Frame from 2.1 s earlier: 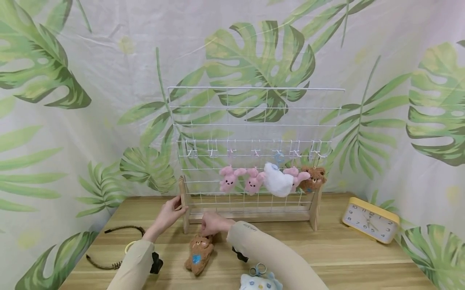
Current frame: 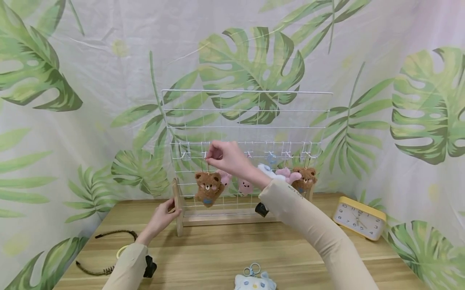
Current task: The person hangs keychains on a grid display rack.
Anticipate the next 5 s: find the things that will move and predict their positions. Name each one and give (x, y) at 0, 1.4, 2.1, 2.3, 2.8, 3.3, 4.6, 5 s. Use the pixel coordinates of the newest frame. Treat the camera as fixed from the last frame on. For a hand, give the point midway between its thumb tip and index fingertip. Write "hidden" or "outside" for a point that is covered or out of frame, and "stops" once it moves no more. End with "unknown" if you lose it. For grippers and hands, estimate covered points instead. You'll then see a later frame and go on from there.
right hand: (200, 160) (210, 185) (243, 267) (242, 267) (243, 262) (246, 261) (243, 260) (238, 253)

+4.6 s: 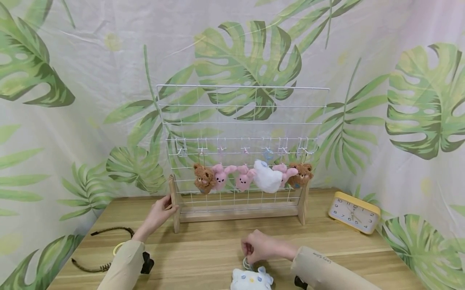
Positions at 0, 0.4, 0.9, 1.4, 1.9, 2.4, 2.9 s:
white cat plush keychain: (251, 280) (248, 279) (233, 251) (203, 213) (185, 187) (183, 179) (183, 179)
right hand: (240, 255) (235, 249) (225, 229) (196, 191) (175, 161) (170, 152) (172, 153)

